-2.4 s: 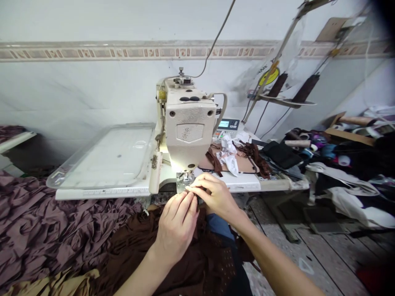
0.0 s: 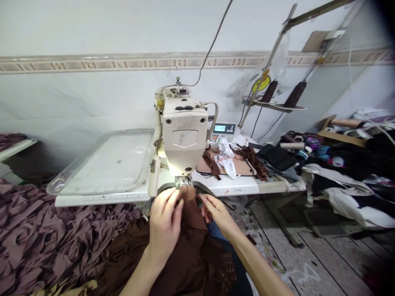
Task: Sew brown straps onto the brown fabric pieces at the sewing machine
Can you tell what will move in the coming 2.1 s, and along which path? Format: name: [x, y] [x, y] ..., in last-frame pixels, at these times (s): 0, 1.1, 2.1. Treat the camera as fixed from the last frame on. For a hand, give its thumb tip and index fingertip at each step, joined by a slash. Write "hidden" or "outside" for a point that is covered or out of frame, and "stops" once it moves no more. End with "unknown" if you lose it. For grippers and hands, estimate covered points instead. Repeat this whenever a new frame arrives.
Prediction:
brown fabric piece: [193, 228] [214, 258] [203, 254]
left hand: [178, 203]/[180, 191] [204, 230]/[208, 230] [192, 242]/[190, 228]
right hand: [201, 195]/[198, 202] [215, 240]/[208, 229] [194, 224]/[206, 231]

